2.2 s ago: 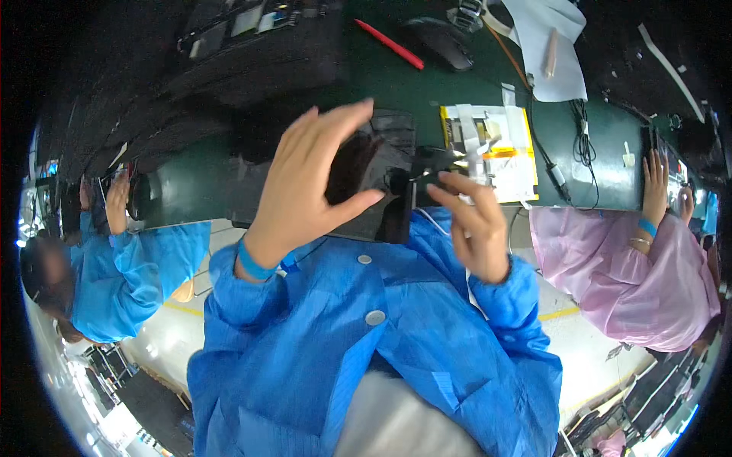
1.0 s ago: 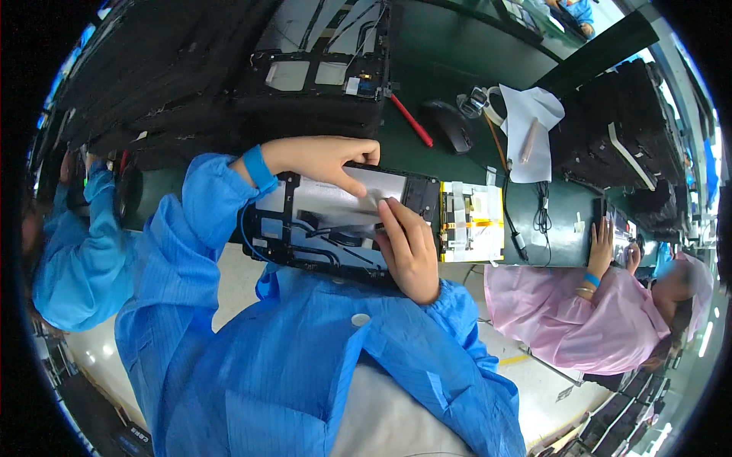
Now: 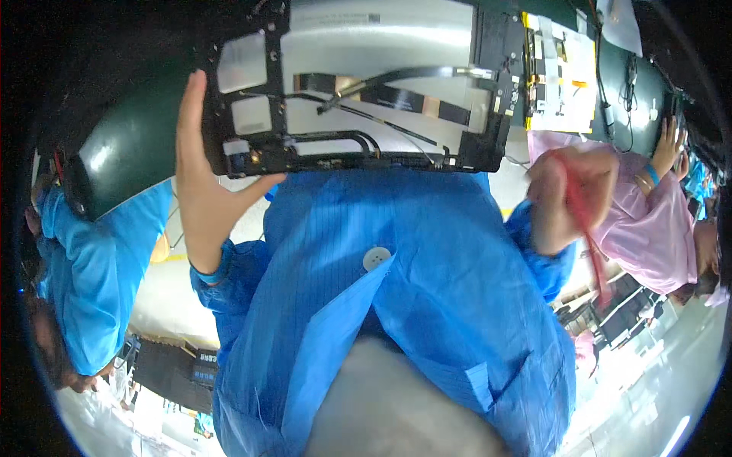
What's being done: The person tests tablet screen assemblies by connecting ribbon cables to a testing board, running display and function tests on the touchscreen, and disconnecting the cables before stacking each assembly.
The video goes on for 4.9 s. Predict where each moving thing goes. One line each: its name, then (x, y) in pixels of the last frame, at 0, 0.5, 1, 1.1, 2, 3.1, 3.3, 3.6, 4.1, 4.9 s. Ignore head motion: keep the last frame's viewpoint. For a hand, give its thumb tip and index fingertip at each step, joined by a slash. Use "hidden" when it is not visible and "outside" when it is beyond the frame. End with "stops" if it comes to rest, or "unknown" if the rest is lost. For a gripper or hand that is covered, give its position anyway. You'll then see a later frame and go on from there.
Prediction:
red pen: (586, 228) (523, 227) (535, 235) (514, 222) hidden hidden hidden hidden outside outside
left hand: (280, 165)/(202, 78) (280, 172)/(206, 83) (281, 168)/(194, 77) (283, 167)/(191, 80) (493, 91)/outside (446, 87)/outside (255, 37)/outside unknown
right hand: (545, 159)/(563, 161) (479, 159)/(495, 169) (537, 158)/(517, 147) (495, 165)/(502, 163) unknown

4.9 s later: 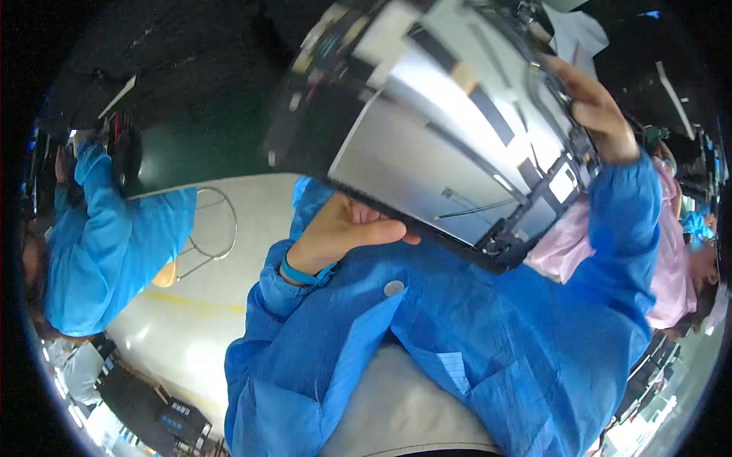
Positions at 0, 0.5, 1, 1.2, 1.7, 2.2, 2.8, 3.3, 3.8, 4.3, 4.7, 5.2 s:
tablet screen assembly: (446, 131) (402, 139) (407, 133) (411, 136) (402, 139) (391, 139) (387, 136) (259, 125) (425, 121) (405, 137) (396, 129) (396, 129)
left hand: (395, 234)/(410, 187) (388, 201)/(414, 199) (380, 151)/(400, 100) (368, 148)/(391, 110) (351, 144)/(364, 107) (351, 145)/(364, 120) (309, 180)/(288, 128) (285, 206)/(263, 73) (475, 187)/(518, 131) (445, 241)/(476, 152) (520, 131)/(510, 124) (489, 120)/(478, 122)
right hand: (580, 117)/(530, 63) (448, 90)/(425, 50) (505, 189)/(513, 172) (503, 194)/(508, 175) (488, 201)/(495, 187) (404, 203)/(394, 180) (382, 159)/(360, 120) (297, 154)/outside (493, 129)/(478, 75) (511, 180)/(513, 139) (502, 171)/(503, 145) (529, 154)/(530, 146)

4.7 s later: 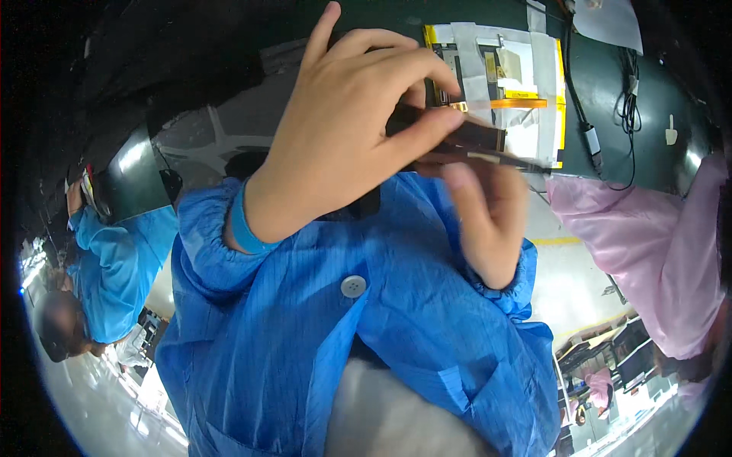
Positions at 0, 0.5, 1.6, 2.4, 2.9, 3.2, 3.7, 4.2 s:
left hand: (457, 105)/(447, 88) (419, 79)/(398, 87) (423, 59)/(403, 56) (447, 153)/(452, 137) (436, 149)/(438, 138) (437, 164)/(468, 130) (419, 101)/(429, 95) (424, 103)/(434, 96)
right hand: (433, 168)/(447, 117) (503, 125)/(506, 111) (457, 132)/(451, 100) (527, 163)/(537, 148) (504, 152)/(518, 149) (490, 154)/(501, 152) (479, 128)/(489, 119) (473, 147)/(474, 114)

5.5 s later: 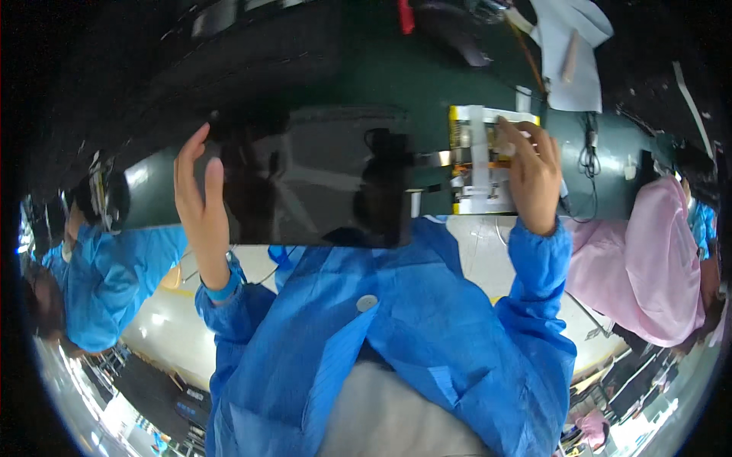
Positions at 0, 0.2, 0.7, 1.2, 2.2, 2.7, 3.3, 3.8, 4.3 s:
tablet screen assembly: (311, 177) (317, 173) (319, 172) (309, 177) (286, 180) (279, 200) (284, 181) (301, 177) (298, 183)
left hand: (224, 158)/(215, 129) (195, 154)/(196, 130) (208, 139)/(214, 121) (209, 149)/(213, 130) (222, 222)/(206, 187) (227, 228)/(205, 186) (213, 160)/(208, 139) (213, 131)/(218, 114) (214, 137)/(210, 134)
right hand: (519, 154)/(504, 123) (531, 153)/(508, 122) (542, 150)/(519, 126) (537, 144)/(519, 121) (400, 208)/(368, 190) (390, 215)/(379, 186) (403, 210)/(405, 171) (399, 188)/(386, 153) (413, 182)/(398, 146)

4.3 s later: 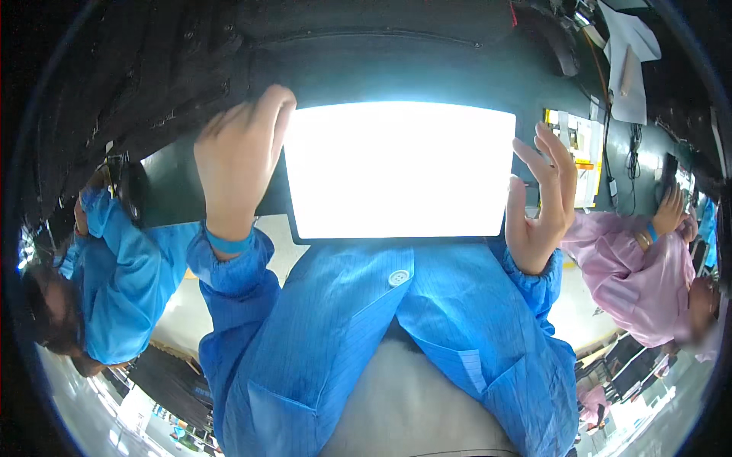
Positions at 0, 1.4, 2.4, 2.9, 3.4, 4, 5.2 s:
tablet screen assembly: (400, 171) (393, 164) (403, 150) (405, 145) (394, 147) (390, 143) (393, 162)
left hand: (281, 112)/(278, 109) (279, 157)/(272, 116) (274, 144)/(272, 100) (280, 148)/(274, 100) (241, 149)/(277, 150) (204, 161)/(262, 146) (302, 190)/(303, 167)
right hand: (519, 180)/(517, 148) (506, 207)/(507, 198) (508, 245)/(514, 244) (497, 191)/(513, 130) (324, 110)/(290, 66) (386, 189)/(372, 188) (488, 98)/(473, 62)

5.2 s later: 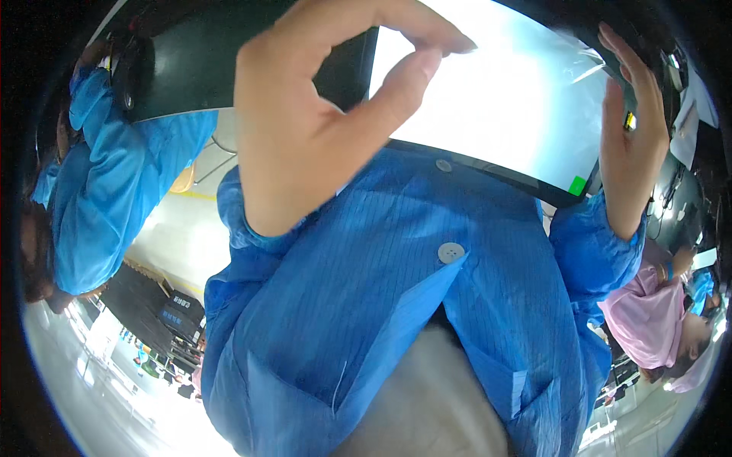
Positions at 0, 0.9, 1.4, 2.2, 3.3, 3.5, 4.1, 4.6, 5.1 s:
tablet screen assembly: (486, 91) (486, 91) (493, 90) (482, 82) (486, 89) (487, 87) (506, 104) stops
black cable with plug: hidden hidden hidden (650, 207) (650, 207) (650, 207) (657, 140) (644, 187) (576, 150)
left hand: (417, 66)/(440, 35) (399, 80)/outside (421, 90)/(460, 31) (492, 113)/(508, 87) (607, 86)/(613, 74) (608, 81)/(613, 73) (448, 100)/(501, 94) (412, 122)/(455, 88) (447, 105)/outside
right hand: (606, 77)/(606, 41) (628, 155)/(595, 79) (546, 206)/(593, 176) (547, 198)/(591, 169) (598, 167)/(614, 159) (600, 170)/(615, 164) (662, 136)/(664, 137) (644, 195)/(645, 191) (596, 173)/(604, 170)

